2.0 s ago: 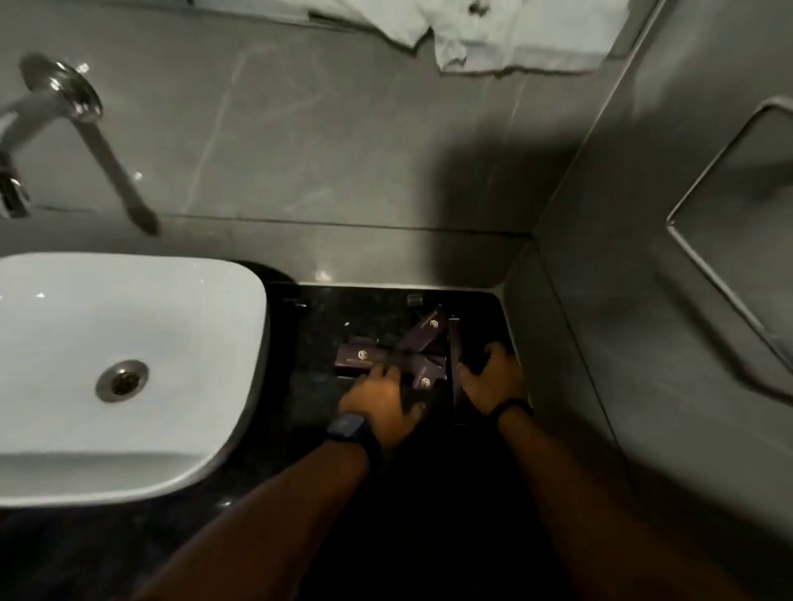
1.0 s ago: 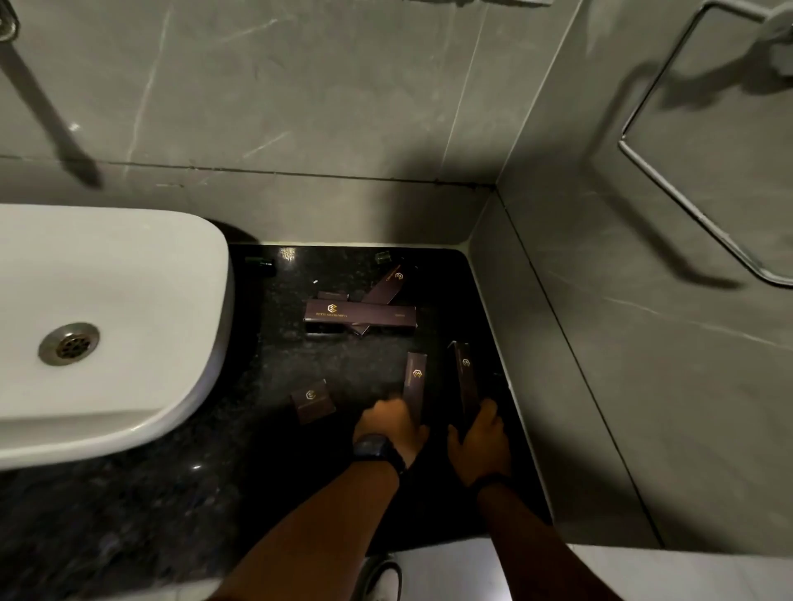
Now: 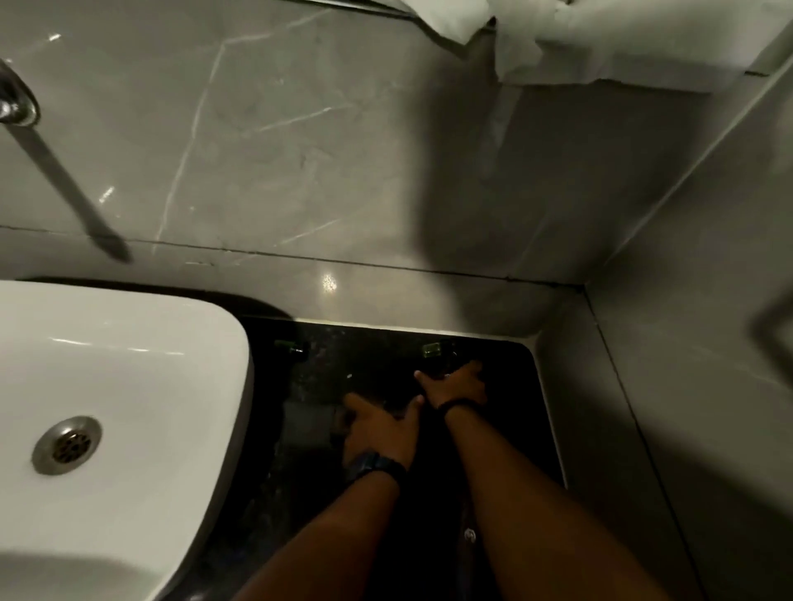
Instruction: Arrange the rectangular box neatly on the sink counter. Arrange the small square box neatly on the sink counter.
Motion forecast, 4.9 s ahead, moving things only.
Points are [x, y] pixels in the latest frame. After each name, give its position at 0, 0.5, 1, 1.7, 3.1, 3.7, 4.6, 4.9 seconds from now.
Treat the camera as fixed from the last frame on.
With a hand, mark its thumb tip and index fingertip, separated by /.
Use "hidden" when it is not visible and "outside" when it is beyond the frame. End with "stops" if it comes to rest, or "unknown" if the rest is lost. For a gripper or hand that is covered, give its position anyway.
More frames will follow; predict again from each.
long brown rectangular box: [378, 421] [372, 414] [374, 403] [276, 574] [267, 581] stops
long brown rectangular box: [436, 382] [463, 376] [473, 379] [384, 563] [382, 577] stops
small square brown box: [323, 564] [323, 564] [323, 564] [323, 564] [423, 451] [389, 466] stops
small square brown box: [365, 404] [365, 404] [365, 404] [365, 404] [374, 400] [341, 448] stops
small green bottle: [290, 349] [290, 349] [290, 349] [290, 349] [290, 349] [290, 349] [286, 334] [301, 329]
left hand: [419, 398]/[358, 400] [408, 397]/[342, 392] [395, 422]/[353, 387] outside [374, 419]/[388, 398] [341, 481]/[341, 425] [307, 343]/[305, 335] [319, 341]/[315, 332]
right hand: [419, 376]/[466, 372] [440, 363]/[502, 350] [454, 361]/[503, 335] [352, 591]/[398, 524] [420, 471]/[435, 430] [385, 499]/[395, 449] [420, 347]/[445, 352] [435, 355]/[447, 355]

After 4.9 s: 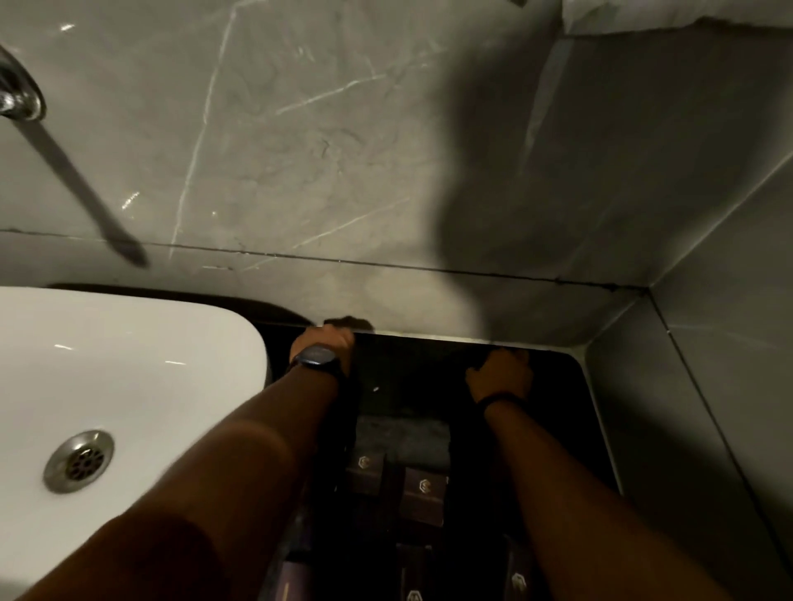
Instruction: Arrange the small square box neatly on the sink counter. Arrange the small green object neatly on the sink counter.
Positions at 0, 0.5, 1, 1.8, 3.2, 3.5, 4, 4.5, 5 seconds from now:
long brown rectangular box: [520, 589] [520, 589] [520, 589] outside outside stops
small square brown box: [364, 471] [364, 471] [364, 471] [364, 471] [364, 471] [353, 467] [345, 477] [345, 488] [345, 488]
small green bottle: [325, 337] [509, 427] [508, 450] [522, 503] hidden hidden hidden [505, 475] [525, 472]
small green bottle: [481, 362] [552, 440] [562, 466] [554, 492] hidden hidden hidden [554, 476] [555, 483]
left hand: [344, 351]/[340, 340] [510, 434]/[505, 420] [520, 483]/[494, 413] outside outside/[334, 544] [368, 502]/[365, 438] [361, 518]/[358, 451] [508, 486]/[497, 415] [524, 474]/[516, 453]
right hand: [472, 367]/[485, 367] [536, 444]/[538, 435] [532, 481]/[551, 457] outside outside/[449, 537] [416, 538]/[426, 469] [400, 542]/[407, 471] [544, 488]/[564, 438] [542, 483]/[546, 471]

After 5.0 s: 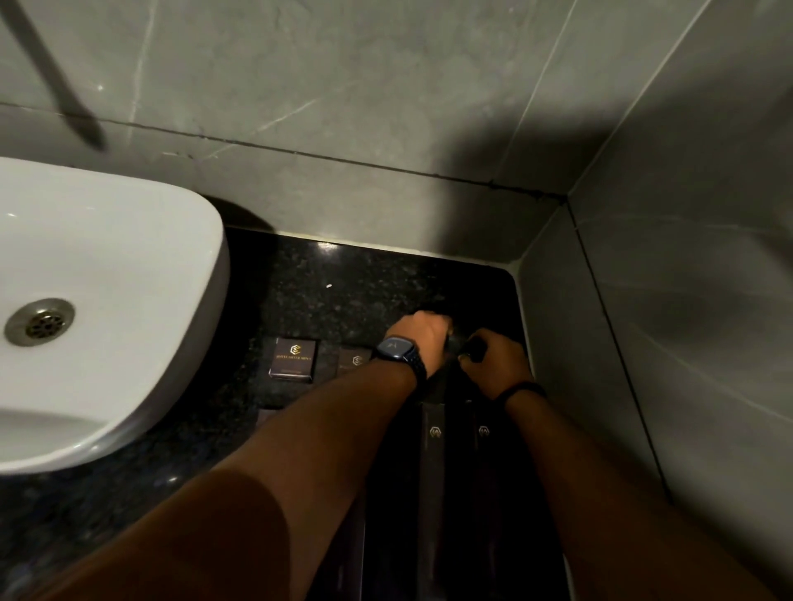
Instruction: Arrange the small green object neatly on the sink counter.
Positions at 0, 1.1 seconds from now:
long brown rectangular box: [488, 496] [505, 562]
long brown rectangular box: [431, 493] [431, 457]
small green bottle: [449, 341] [439, 368]
small green bottle: [472, 348] [474, 373]
left hand: [449, 346]/[446, 334] [458, 507]/[424, 454]
right hand: [466, 358]/[470, 352] [470, 513]/[489, 473]

